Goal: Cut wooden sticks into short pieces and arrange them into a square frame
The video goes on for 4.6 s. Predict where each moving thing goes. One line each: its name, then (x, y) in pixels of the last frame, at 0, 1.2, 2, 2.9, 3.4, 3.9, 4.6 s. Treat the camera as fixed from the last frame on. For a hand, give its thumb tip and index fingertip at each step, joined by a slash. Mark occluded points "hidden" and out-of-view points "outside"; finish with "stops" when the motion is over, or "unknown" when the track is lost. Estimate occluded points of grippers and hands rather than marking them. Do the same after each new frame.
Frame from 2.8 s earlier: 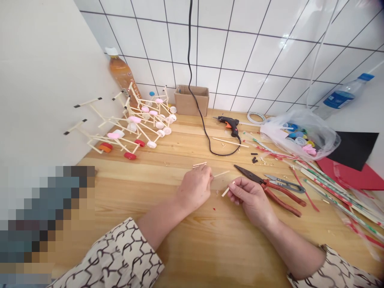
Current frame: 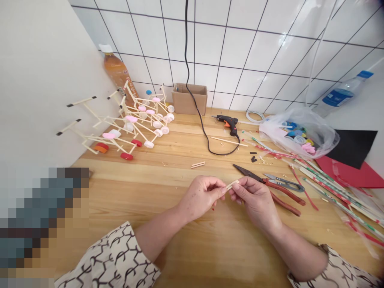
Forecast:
long wooden stick: (227, 187) (205, 190) (217, 170) (245, 170) (247, 170) (245, 170) (242, 171)
short wooden stick piece: (232, 186) (228, 194) hidden (234, 188) (236, 189) (233, 191) (226, 200)
left hand: (229, 188)/(230, 197) (215, 195)/(218, 199) (228, 198)/(230, 195) (236, 197)/(234, 202) (233, 189)/(229, 195) (233, 192)/(222, 194) (237, 197)/(229, 193)
right hand: (233, 184)/(235, 189) (228, 196)/(228, 195) (227, 202)/(234, 210) (233, 189)/(233, 192) (235, 186)/(236, 190) (231, 188)/(232, 193) (222, 201)/(225, 206)

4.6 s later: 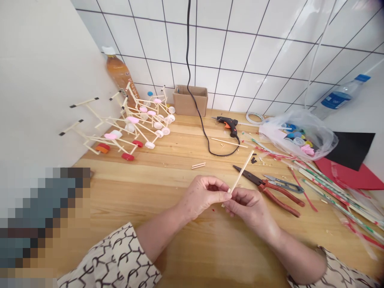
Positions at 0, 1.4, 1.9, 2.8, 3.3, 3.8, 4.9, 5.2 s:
long wooden stick: (242, 172) (220, 198) (221, 176) (219, 175) (221, 177) (223, 180) (224, 182) (225, 183)
short wooden stick piece: (226, 201) hidden (226, 180) stops
grey thread snips: (284, 183) (284, 183) (282, 183) (245, 184) (243, 187) (243, 189) (244, 192) (243, 193)
left hand: (237, 198)/(229, 193) (236, 211)/(238, 214) (219, 178)/(219, 183) (222, 177)/(218, 181) (224, 179)/(220, 182) (226, 181)/(222, 183) (227, 185)/(224, 186) (227, 185)/(224, 188)
right hand: (222, 201)/(225, 207) (239, 207)/(242, 222) (284, 178)/(279, 175) (246, 191)/(241, 189) (244, 193)/(238, 194) (246, 198)/(238, 198) (247, 199)/(238, 201) (247, 201)/(238, 202)

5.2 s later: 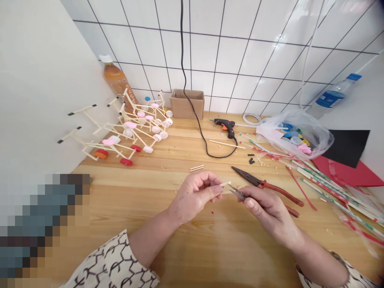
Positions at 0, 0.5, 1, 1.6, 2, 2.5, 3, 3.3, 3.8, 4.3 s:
long wooden stick: (222, 185) (223, 185) (221, 184) (222, 184) (192, 189) (204, 190) (248, 172) (249, 175) (252, 176) (248, 176)
short wooden stick piece: (227, 193) (227, 193) (227, 193) (227, 193) (231, 192) (235, 191) (240, 189) (235, 190) (232, 190) (233, 186)
grey thread snips: (240, 194) (241, 195) (247, 184) (273, 169) (273, 178) stops
left hand: (224, 187)/(222, 190) (225, 188)/(223, 190) (224, 186)/(221, 188) (224, 185)/(222, 190) (223, 200)/(226, 204) (230, 214)/(231, 214) (231, 196)/(229, 197) (228, 196)/(231, 202) (227, 195)/(227, 201) (230, 197)/(233, 200)
right hand: (244, 202)/(236, 203) (244, 202)/(237, 202) (250, 190)/(245, 198) (275, 167)/(281, 174) (233, 196)/(228, 200) (232, 210)/(234, 219) (233, 190)/(232, 192) (229, 193)/(227, 195) (227, 194)/(225, 191) (233, 187)/(231, 190)

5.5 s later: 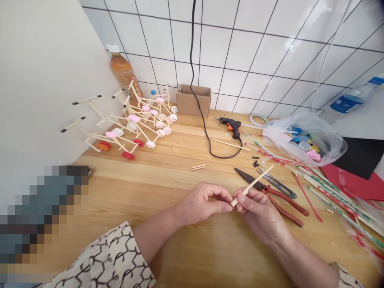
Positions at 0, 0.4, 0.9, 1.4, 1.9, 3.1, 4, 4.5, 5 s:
long wooden stick: (253, 184) (253, 185) (257, 184) (252, 184) (252, 184) (247, 185) (229, 163) (215, 147) (220, 152)
short wooden stick piece: (239, 199) (239, 200) (238, 199) (234, 199) (234, 200) (230, 198) (218, 181) (207, 167) (209, 170)
red-handled pliers: (267, 190) (267, 190) (267, 190) (267, 190) (267, 190) (267, 190) (266, 190) (263, 179) (249, 193)
left hand: (234, 208)/(237, 210) (234, 208)/(234, 211) (235, 209)/(230, 212) (232, 207)/(226, 211) (233, 208)/(226, 212) (233, 204)/(233, 207) (224, 184)/(222, 186) (213, 170)/(212, 171) (214, 173)/(213, 176)
right hand: (238, 197)/(237, 199) (237, 199)/(235, 200) (233, 200)/(230, 202) (236, 196)/(232, 194) (236, 196)/(233, 197) (230, 203)/(228, 194) (276, 204)/(277, 208) (264, 197)/(259, 201) (257, 215)/(244, 202)

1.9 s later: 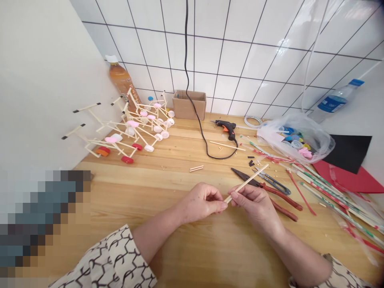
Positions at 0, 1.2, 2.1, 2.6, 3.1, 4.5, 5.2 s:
long wooden stick: (247, 182) (242, 182) (224, 163) (211, 148) (216, 152) (233, 173) (234, 174)
short wooden stick piece: (230, 198) (226, 196) (215, 180) (204, 167) (207, 170) (221, 188) (220, 189)
red-handled pliers: (262, 187) (262, 187) (261, 187) (256, 176) (244, 189) (238, 197) (238, 198)
left hand: (230, 205)/(223, 210) (230, 201)/(230, 205) (220, 182)/(218, 185) (209, 170)/(208, 171) (210, 173)/(210, 175) (223, 192)/(222, 196) (222, 193)/(222, 197)
right hand: (232, 194)/(229, 195) (227, 200)/(225, 192) (272, 200)/(273, 204) (258, 193)/(254, 197) (252, 211)/(240, 200) (251, 220)/(238, 211) (251, 223)/(238, 215)

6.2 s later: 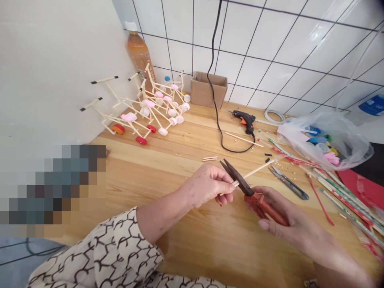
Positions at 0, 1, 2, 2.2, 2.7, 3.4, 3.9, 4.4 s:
long wooden stick: (254, 171) (253, 177) (248, 187) (217, 188) (126, 194) stops
short wooden stick piece: (235, 184) (233, 186) (232, 194) (232, 195) (236, 191) (238, 187) (230, 189) (233, 185)
short wooden stick piece: hidden hidden hidden (232, 193) (235, 190) (238, 186) (232, 184) (232, 183)
red-handled pliers: (253, 197) (249, 202) (250, 209) (250, 209) (266, 201) (277, 192) (280, 194) (280, 194)
left hand: (237, 188)/(236, 192) (235, 190)/(233, 193) (231, 198)/(229, 200) (233, 198)/(230, 200) (245, 195)/(235, 197) (247, 192)/(238, 190) (241, 186)/(237, 190) (234, 185)/(232, 190)
right hand: (257, 218)/(248, 195) (260, 226)/(245, 213) (269, 244)/(262, 231) (271, 246)/(262, 232) (267, 216)/(266, 210) (266, 200)/(262, 191) (237, 180)/(237, 186) (235, 182)/(235, 189)

